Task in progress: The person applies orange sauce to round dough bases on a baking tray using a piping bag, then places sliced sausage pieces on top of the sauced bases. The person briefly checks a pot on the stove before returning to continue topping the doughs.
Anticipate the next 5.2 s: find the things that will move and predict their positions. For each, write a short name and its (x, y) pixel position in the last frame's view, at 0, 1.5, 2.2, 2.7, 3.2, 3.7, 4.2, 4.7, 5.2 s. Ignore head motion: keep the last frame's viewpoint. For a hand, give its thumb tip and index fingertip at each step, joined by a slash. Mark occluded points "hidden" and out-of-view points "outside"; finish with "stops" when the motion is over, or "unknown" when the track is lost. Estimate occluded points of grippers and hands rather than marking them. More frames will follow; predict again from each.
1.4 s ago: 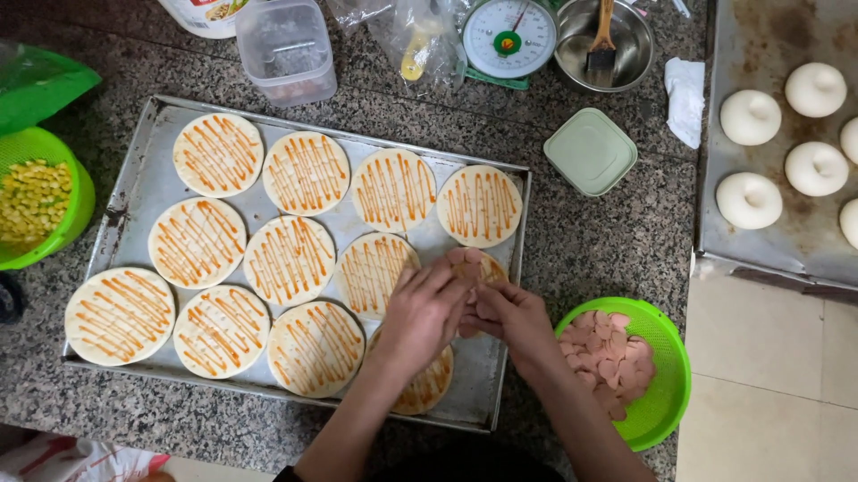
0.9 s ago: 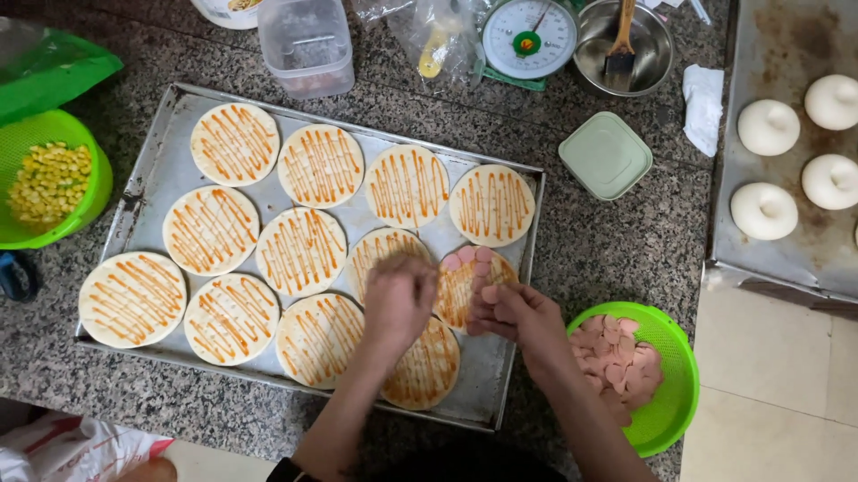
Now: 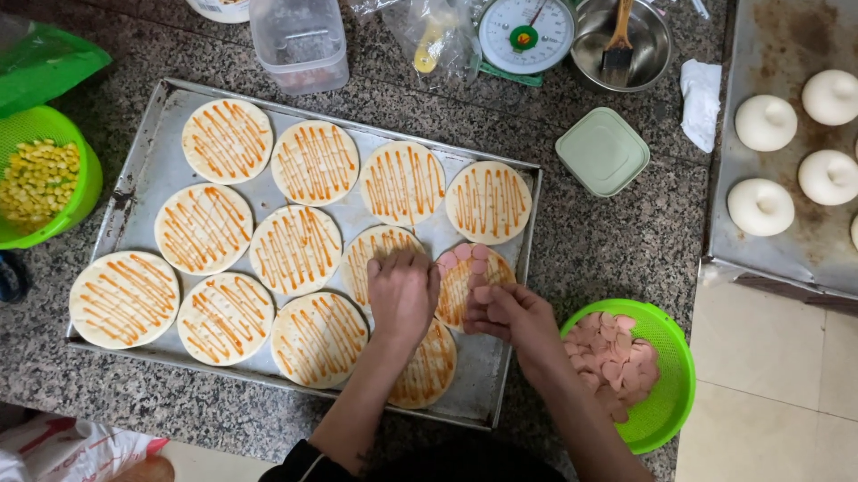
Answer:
handful of pink sausage slices: (483, 295) (477, 308) (474, 312) (501, 307) (492, 312) (480, 321) (505, 313) (497, 313) (482, 314)
left hand: (436, 269)/(426, 270) (434, 285)/(422, 288) (473, 326)/(465, 324) (448, 310)/(445, 310) (441, 305)/(431, 305) (484, 322)/(487, 315) (451, 322)/(451, 326) (457, 319)/(447, 322) (482, 320)/(480, 308)
right hand: (488, 286)/(475, 293) (484, 301)/(475, 302) (481, 297)/(473, 303) (499, 307)/(493, 299) (491, 311)/(487, 307) (485, 308)/(476, 310) (507, 308)/(500, 313) (503, 312)/(493, 307) (494, 310)/(481, 308)

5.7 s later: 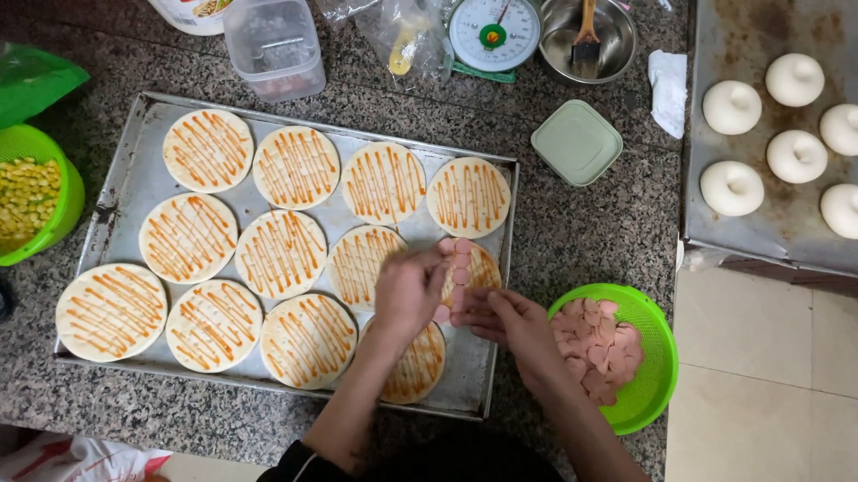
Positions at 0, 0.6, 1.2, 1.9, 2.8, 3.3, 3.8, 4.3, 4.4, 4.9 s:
handful of pink sausage slices: hidden hidden hidden (621, 335) (498, 323) (486, 312) (493, 310) (485, 308) (487, 308) (488, 317)
left hand: (449, 265)/(447, 266) (447, 262)/(436, 266) (456, 310)/(443, 324) (464, 326)/(453, 339) (487, 319)/(489, 314) (432, 277)/(430, 284) (444, 277)/(434, 282) (471, 291)/(467, 296) (488, 304)/(485, 301) (489, 318)/(488, 312)
right hand: (487, 294)/(468, 293) (499, 292)/(481, 291) (596, 348)/(598, 313) (643, 333)/(628, 325) (504, 313)/(490, 307) (488, 302)/(478, 302) (501, 294)/(488, 297) (499, 292)/(481, 297) stops

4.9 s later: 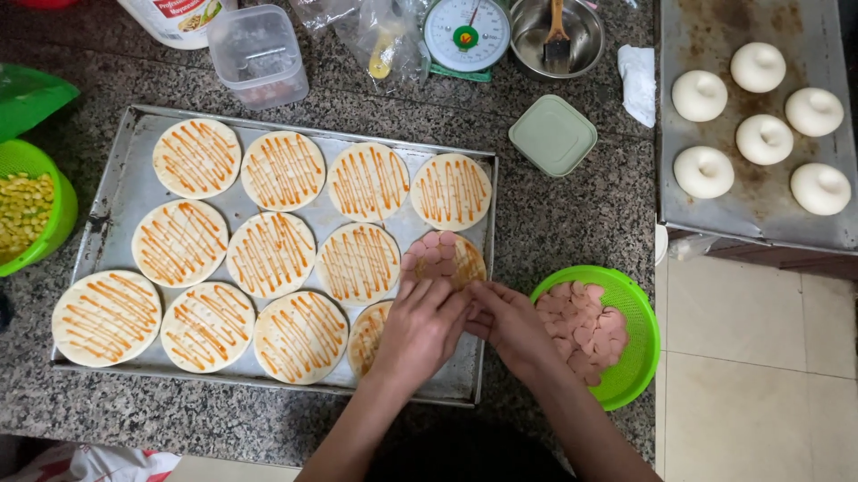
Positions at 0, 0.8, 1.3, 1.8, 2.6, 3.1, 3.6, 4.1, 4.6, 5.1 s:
handful of pink sausage slices: (475, 308) (479, 299) (467, 299) (462, 303) (465, 299) (461, 291) (470, 289) (471, 290) (467, 290) (501, 282)
left hand: (471, 304)/(471, 299) (435, 289)/(427, 294) (457, 287)/(450, 278) (452, 303)/(453, 296) (420, 264)/(411, 266) (456, 296)/(449, 284) (425, 291)/(426, 289) (420, 279)/(413, 282) (447, 280)/(438, 279) (453, 252)/(451, 250)
right hand: (478, 286)/(463, 291) (485, 291)/(474, 279) (485, 282)/(461, 287) (466, 283)/(453, 290) (465, 284)/(454, 284) (470, 282)/(458, 287) (476, 277)/(466, 281) (475, 285)/(467, 279) (474, 280)/(466, 280) (509, 273)/(496, 273)

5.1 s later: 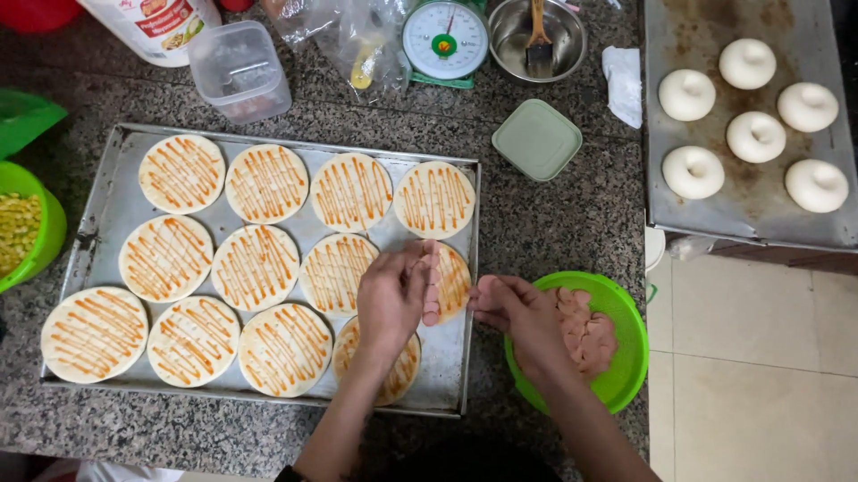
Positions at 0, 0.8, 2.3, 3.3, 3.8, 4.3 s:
handful of pink sausage slices: (485, 291) (496, 270) (509, 273) (505, 284) (508, 284) (491, 289)
left hand: (432, 262)/(431, 260) (449, 253)/(439, 256) (456, 263)/(448, 267) (464, 287)/(463, 283) (461, 279)/(451, 279) (493, 292)/(490, 287)
right hand: (492, 281)/(480, 281) (500, 267)/(493, 266) (521, 259)/(507, 265) (506, 276)/(510, 264) (512, 278)/(513, 269) (494, 283)/(495, 268)

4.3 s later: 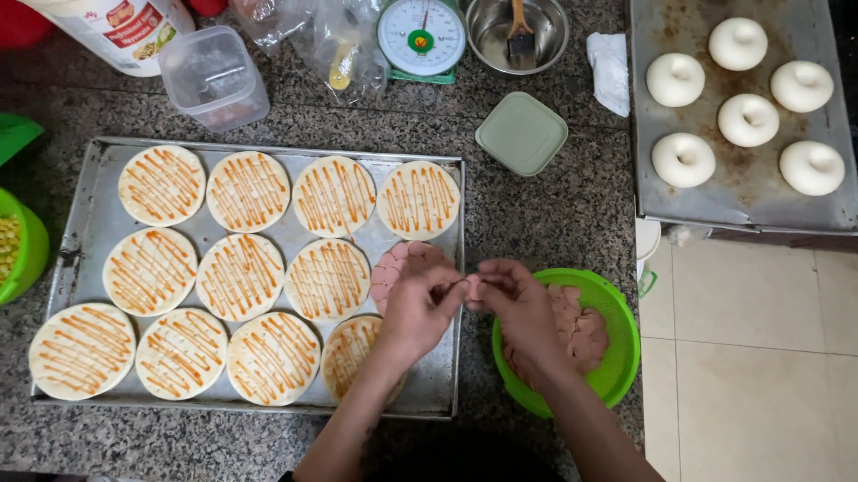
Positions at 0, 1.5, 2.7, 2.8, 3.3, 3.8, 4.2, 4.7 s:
handful of pink sausage slices: (473, 289) (452, 291) hidden hidden hidden hidden hidden hidden
small stack of pink sausage slices: hidden hidden hidden hidden hidden hidden (526, 328) (471, 296)
left hand: (474, 292)/(471, 288) (445, 295)/(446, 299) (433, 319)/(425, 315) (437, 323)/(428, 323) (451, 349)/(446, 342) (450, 357)/(447, 353) (487, 346)/(490, 335) (412, 289)/(412, 286)
right hand: (477, 283)/(478, 267) (477, 290)/(466, 279) (585, 304)/(582, 296) (575, 324)/(580, 314) (527, 372)/(532, 339) (540, 364)/(542, 354) (534, 333)/(530, 314) (475, 296)/(468, 287)

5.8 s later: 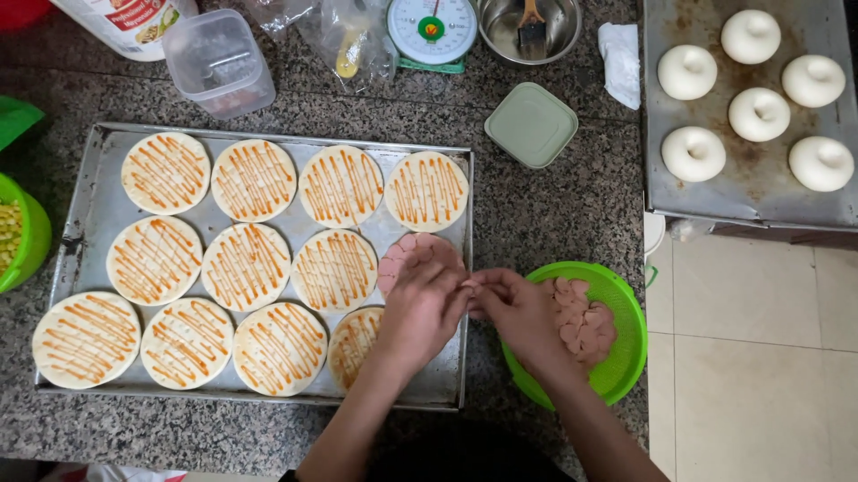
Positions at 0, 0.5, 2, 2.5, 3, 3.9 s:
left hand: (475, 293)/(470, 281) (437, 276)/(436, 274) (448, 313)/(434, 315) (455, 317)/(440, 325) (455, 316)/(443, 324) (474, 325)/(476, 322)
right hand: (474, 287)/(470, 280) (528, 275)/(520, 269) (526, 342)/(537, 323) (538, 335)/(532, 319) (528, 326)/(536, 310) (491, 304)/(466, 311)

